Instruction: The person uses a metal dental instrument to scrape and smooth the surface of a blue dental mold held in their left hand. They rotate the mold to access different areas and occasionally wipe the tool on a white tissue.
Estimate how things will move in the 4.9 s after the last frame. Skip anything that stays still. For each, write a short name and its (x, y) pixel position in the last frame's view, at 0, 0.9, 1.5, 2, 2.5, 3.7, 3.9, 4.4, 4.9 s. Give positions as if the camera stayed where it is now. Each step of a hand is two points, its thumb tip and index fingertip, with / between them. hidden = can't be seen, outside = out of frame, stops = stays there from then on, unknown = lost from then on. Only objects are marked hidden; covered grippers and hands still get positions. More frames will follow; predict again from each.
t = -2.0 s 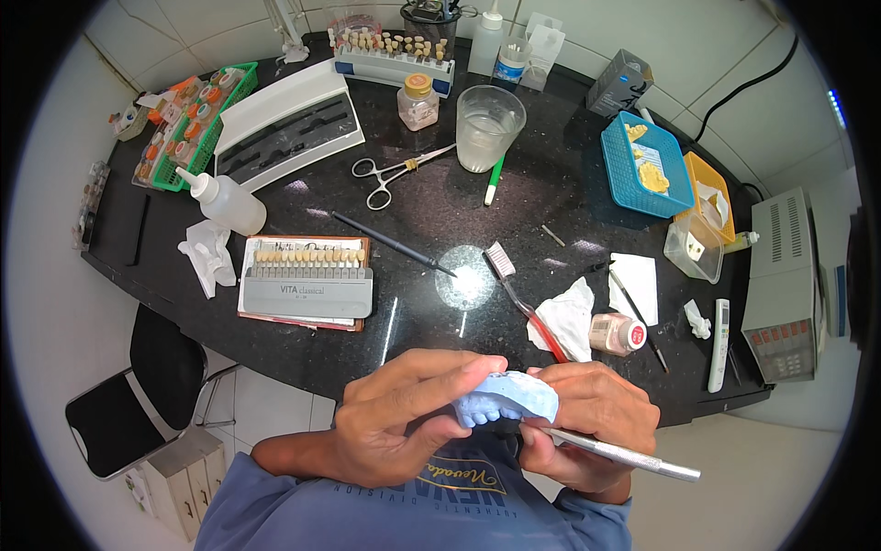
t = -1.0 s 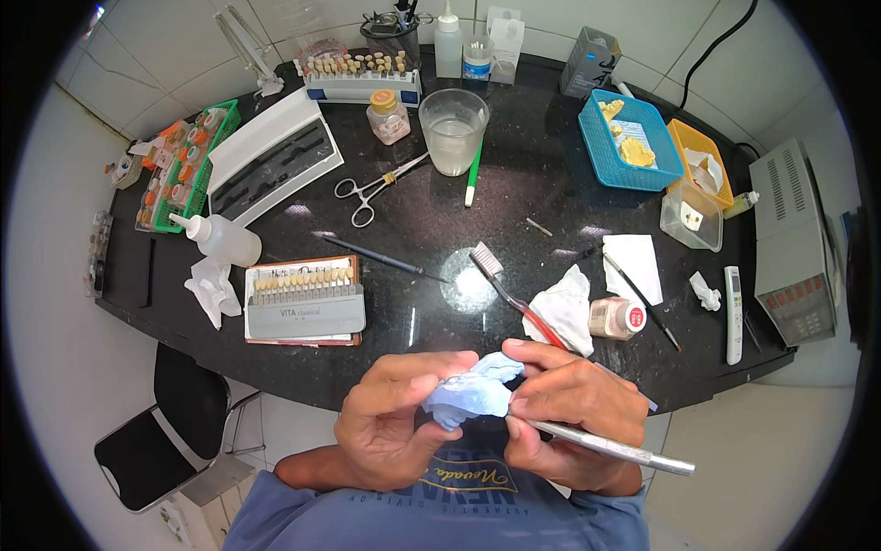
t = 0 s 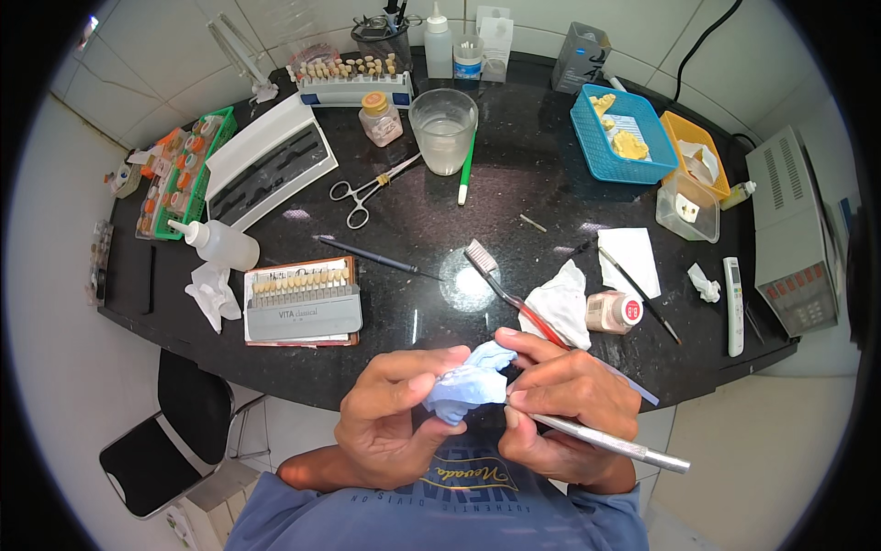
blue dental mold: (468, 386) (494, 374) (489, 381) (491, 386) (496, 377) (494, 378) (494, 378) (474, 383) (469, 392)
metal scalpel: (602, 439) (632, 413) (599, 447) (598, 449) (607, 436) (609, 421) (608, 420) (606, 433) (607, 428)
left hand: (469, 426)/(423, 382) (459, 409)/(453, 337) (450, 424)/(453, 350) (462, 429)/(452, 363) (465, 418)/(461, 346) unknown
right hand: (503, 403)/(517, 398) (528, 402)/(547, 389) (505, 427)/(513, 405) (507, 423)/(513, 403) (507, 410)/(516, 396) (505, 401)/(526, 392) (505, 398)/(526, 391) (499, 401)/(519, 391) (502, 406)/(519, 397)

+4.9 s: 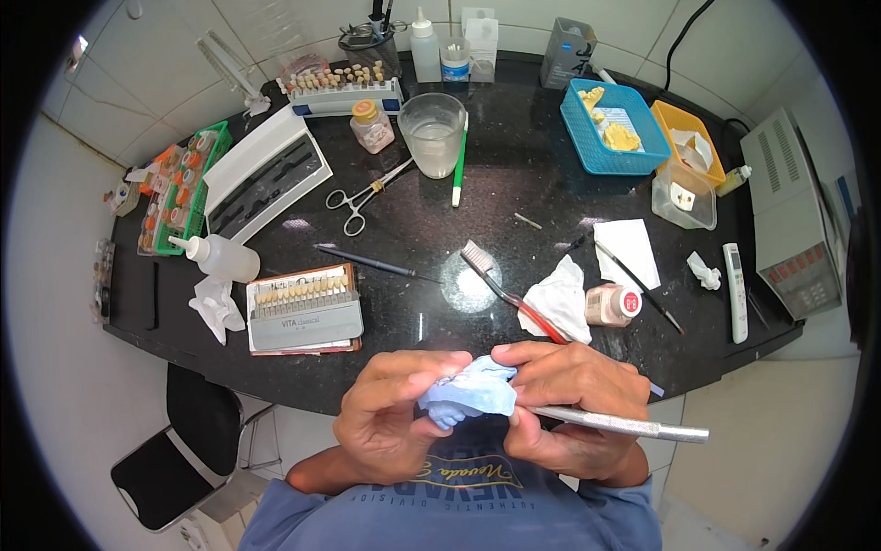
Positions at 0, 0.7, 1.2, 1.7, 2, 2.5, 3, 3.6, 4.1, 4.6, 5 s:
blue dental mold: (469, 391) (471, 387) (470, 390) (469, 391) (475, 390) (482, 383) (489, 387) (495, 387) stops
metal scalpel: (608, 422) (614, 418) (602, 429) (596, 432) (583, 454) (620, 426) (612, 432) (619, 417) (624, 405) stops
left hand: (456, 434)/(423, 373) (477, 431)/(433, 364) (483, 422)/(444, 380) (483, 423)/(445, 386) (488, 419)/(455, 392) (455, 431)/(433, 349) (453, 422)/(451, 347) (459, 423)/(459, 350) (463, 426)/(466, 350) (462, 426)/(464, 347) (463, 424)/(457, 352)
right hand: (503, 404)/(519, 395) (516, 401)/(532, 392) (514, 399)/(530, 395) (507, 400)/(527, 396) (502, 401)/(522, 400) (517, 404)/(537, 392) (509, 411)/(525, 396) (508, 410)/(528, 392) (517, 404)/(533, 390) stops

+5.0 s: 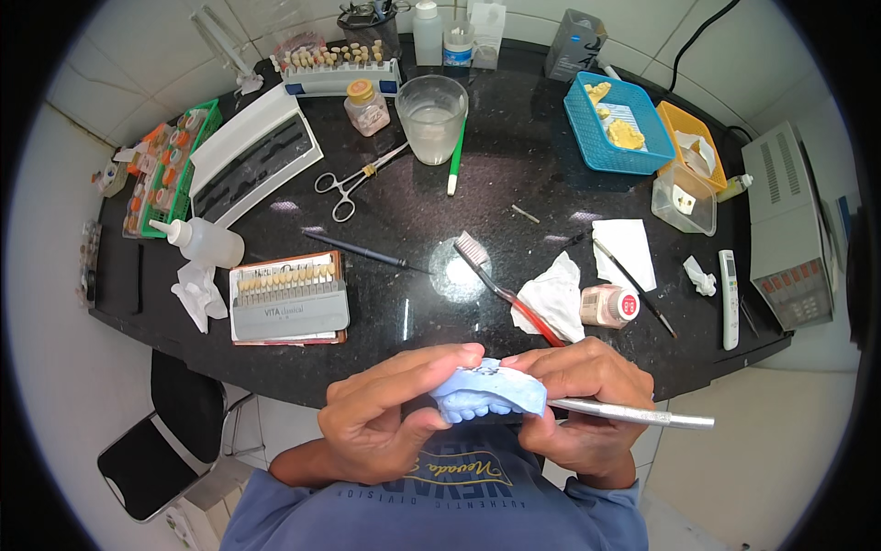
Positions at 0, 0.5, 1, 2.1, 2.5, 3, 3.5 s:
blue dental mold: (490, 391) (465, 452) (466, 460) (468, 461) (473, 461) (472, 455) (474, 445)
metal scalpel: (619, 412) (587, 485) (587, 490) (590, 484) (597, 482) (597, 481) (593, 467)
left hand: (453, 429)/(449, 354) (442, 470)/(431, 463) (451, 481)/(431, 475) (459, 480)/(433, 478) (460, 479)/(437, 474) (457, 483)/(439, 475) (467, 462)/(453, 470)
right hand: (511, 401)/(528, 389) (498, 462)/(513, 442) (498, 478)/(514, 449) (506, 470)/(520, 449) (507, 471)/(528, 448) (505, 468)/(531, 444) (502, 434)/(533, 427)

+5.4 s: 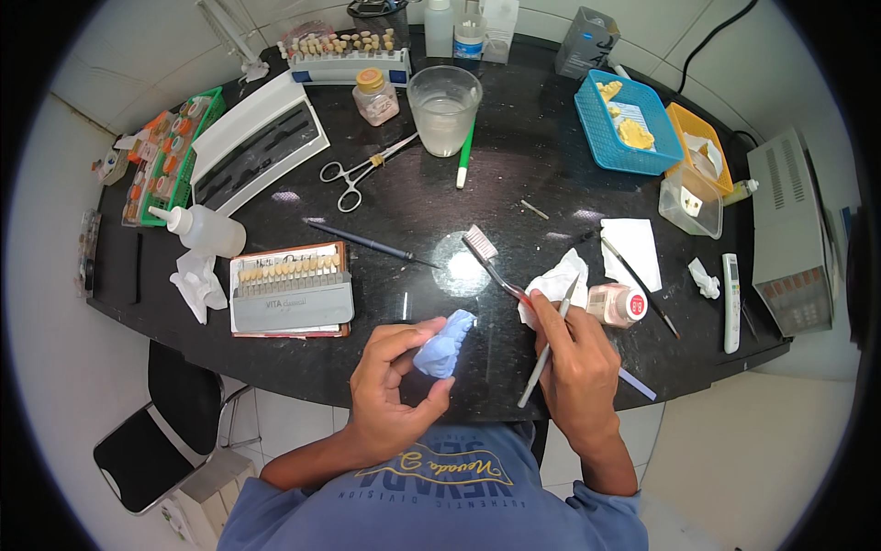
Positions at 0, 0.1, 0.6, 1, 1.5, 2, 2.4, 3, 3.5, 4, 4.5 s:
blue dental mold: (443, 347) (442, 345) (443, 346) (440, 346) (446, 232) (714, 202) (722, 211) (670, 119) (721, 158) (677, 132) (677, 151)
metal scalpel: (548, 344) (550, 346) (579, 419) (568, 401) (666, 291) (806, 355) hidden (828, 322) (822, 355) stops
red toothbrush: (515, 288) (515, 298) (523, 386) (528, 354) (654, 248) (755, 416) stops
left hand: (444, 383)/(425, 330) (446, 382)/(423, 328) (451, 379)/(424, 327) (447, 380)/(416, 329) (436, 318)/(396, 150) (655, 333)/(694, 120) (641, 349)/(700, 109) (591, 243)/(596, 21) (585, 294)/(685, 6) (562, 288)/(592, 19) (598, 286)/(630, 53)
right hand: (548, 337)/(539, 298) (550, 340)/(542, 302) (553, 402)/(542, 372) (561, 379)/(555, 352) (663, 271)/(667, 264) (836, 367)/(819, 232) unknown

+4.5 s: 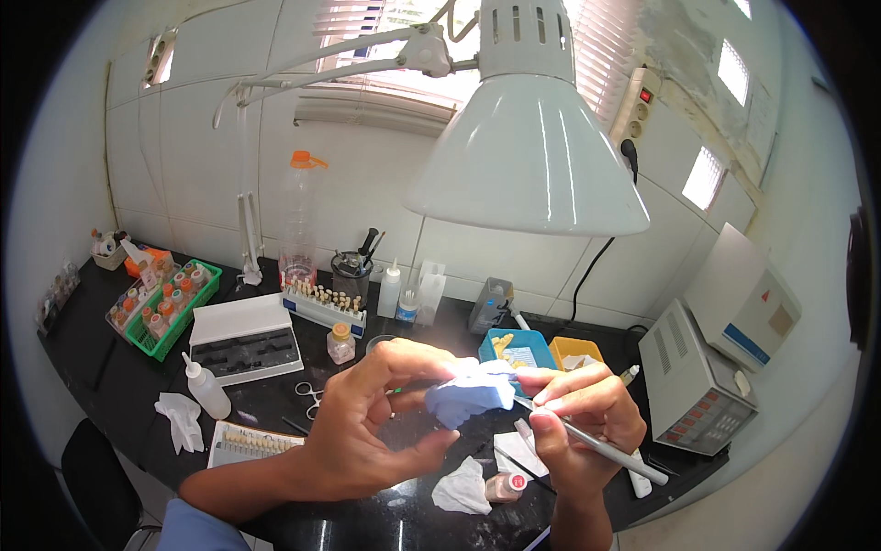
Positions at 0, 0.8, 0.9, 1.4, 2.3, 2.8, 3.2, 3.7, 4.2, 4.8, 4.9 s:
blue dental mold: (472, 394) (478, 400) (480, 401) (487, 413) (489, 405) (484, 396) (482, 401) (479, 402) (475, 409) (465, 409) (460, 409)
left hand: (451, 442)/(453, 370) (439, 419)/(472, 356) (440, 423)/(473, 360) (451, 436)/(485, 377) (452, 420)/(483, 373) (450, 423)/(473, 363) (452, 421)/(473, 364) (451, 431)/(462, 373) (456, 445)/(453, 398) (459, 453)/(431, 398) (454, 448)/(430, 399)
right hand: (523, 414)/(552, 406) (502, 427)/(526, 419) (502, 428)/(523, 419) (499, 427)/(519, 419) (498, 424)/(516, 414) (517, 413)/(533, 405) (514, 408)/(534, 404) (517, 405)/(540, 407) stops

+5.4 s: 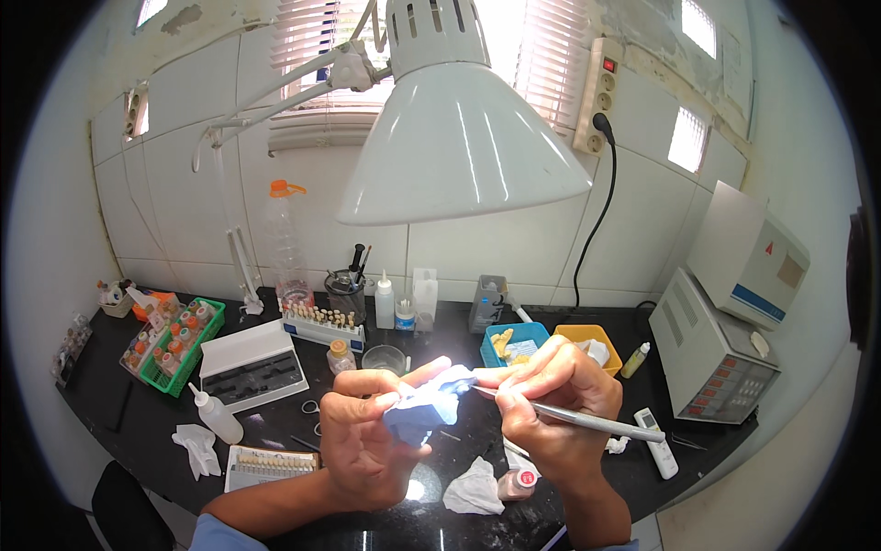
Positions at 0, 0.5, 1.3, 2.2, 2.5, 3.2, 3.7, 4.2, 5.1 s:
blue dental mold: (427, 406) (423, 381) (444, 393) (469, 420) (467, 419) (464, 414) (467, 420) (444, 400) (445, 403)
metal scalpel: (573, 416) (579, 407) (618, 417) (608, 512) (618, 503) (600, 467) (603, 468) (599, 465) (571, 400)
red toothbrush: hidden hidden (543, 444) (571, 450) (608, 415) (581, 438) (569, 456) (518, 479) hidden
left hand: (435, 446)/(387, 401) (426, 432)/(376, 375) (420, 385)/(438, 374) (467, 466)/(452, 408) (464, 455)/(452, 401) (459, 455)/(436, 395) (464, 464)/(431, 402) (434, 447)/(428, 362) (404, 439)/(426, 375)
right hand: (493, 396)/(520, 398) (505, 383)/(527, 386) (582, 378)/(574, 371) (578, 473)/(585, 465) (589, 461)/(597, 455) (590, 456)/(596, 450) (598, 441)/(601, 438) (538, 412)/(568, 392) (483, 409)/(498, 385)

